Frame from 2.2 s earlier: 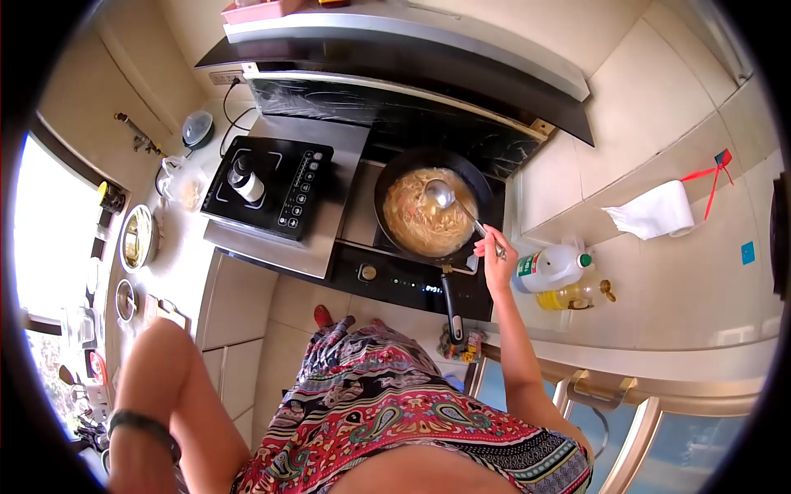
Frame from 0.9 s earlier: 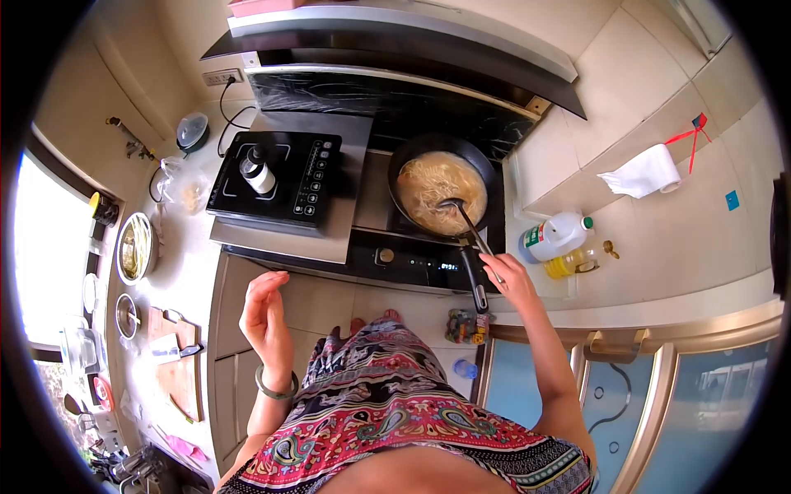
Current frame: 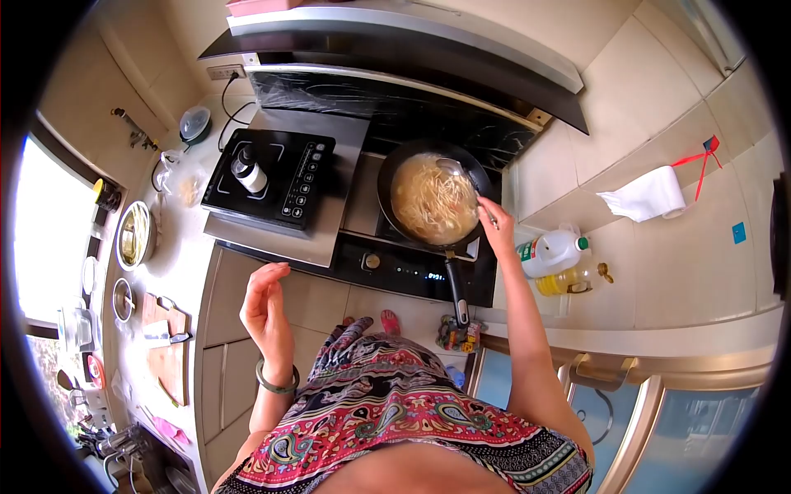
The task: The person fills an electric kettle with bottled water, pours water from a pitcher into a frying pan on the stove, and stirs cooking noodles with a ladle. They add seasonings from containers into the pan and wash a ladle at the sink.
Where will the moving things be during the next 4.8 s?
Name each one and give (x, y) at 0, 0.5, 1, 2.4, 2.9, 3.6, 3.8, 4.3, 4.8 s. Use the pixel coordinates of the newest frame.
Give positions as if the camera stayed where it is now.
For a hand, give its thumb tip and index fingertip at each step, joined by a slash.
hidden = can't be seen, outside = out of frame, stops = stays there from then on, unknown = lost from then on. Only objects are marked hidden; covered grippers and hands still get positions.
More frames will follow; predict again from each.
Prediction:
steel ladle: (468, 183) (471, 217) (462, 182) (480, 197) (469, 213) (484, 184) (487, 184) (488, 182) (491, 197)
right hand: (481, 209)/(481, 199) (503, 225)/(495, 222) (486, 201)/(481, 196) (512, 200)/(505, 201) (479, 257)/(477, 241) (503, 220)/(504, 208) (510, 201)/(508, 194) (512, 200)/(509, 193) (530, 201)/(521, 207)

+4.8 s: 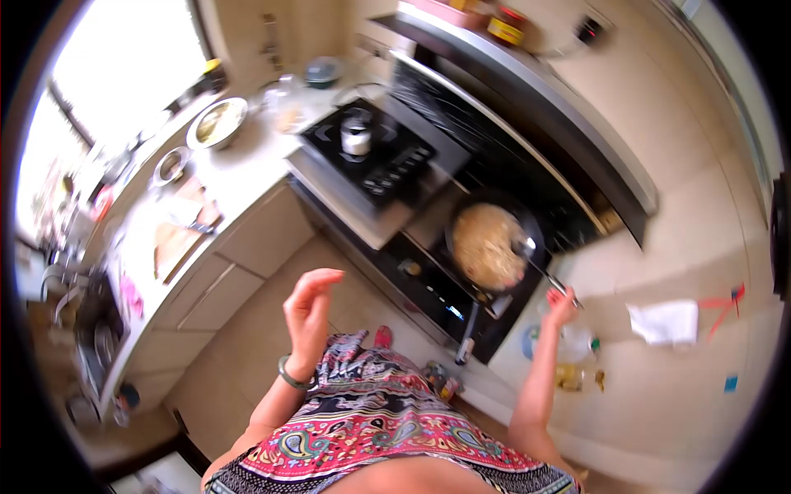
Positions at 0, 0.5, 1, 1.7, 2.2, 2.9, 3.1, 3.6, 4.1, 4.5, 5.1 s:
steel ladle: (540, 267) (367, 168) (79, 221) (40, 282) (37, 264) hidden hidden hidden (52, 289) (66, 247) (328, 236)
left hand: (325, 285)/(337, 279) (179, 365)/(179, 357) (134, 391)/(132, 385) (196, 419)/(197, 416) (162, 400)/(165, 400) (156, 395)/(161, 398) (157, 396)/(161, 400) (159, 403)/(163, 406) (159, 409)/(163, 412) (151, 393)/(154, 395) (191, 359)/(192, 359)
right hand: (570, 286)/(560, 288) (424, 185)/(418, 182) (77, 193)/(80, 202) unknown

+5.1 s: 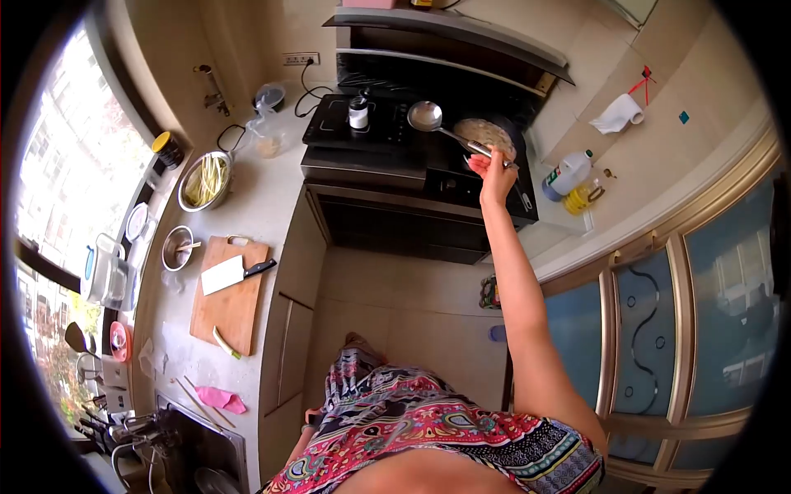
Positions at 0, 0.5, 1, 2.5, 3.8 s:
steel ladle: (450, 133) (513, 141) (500, 138) (508, 146) (508, 146)
glass seasoning jar: (358, 117) (358, 117) (358, 117) (358, 117) (418, 118)
black jar lid with spoon: (360, 101) (360, 101) (360, 101) (360, 101) (438, 119)
left hand: (325, 401)/(323, 402) (333, 310)/(333, 312) (391, 256)/(392, 256) (371, 164)/(370, 162) (416, 129)/(415, 106)
right hand: (495, 146)/(484, 146) (520, 147)/(521, 146) (527, 135)/(521, 139) (469, 142)/(467, 141) (438, 102)/(443, 99)

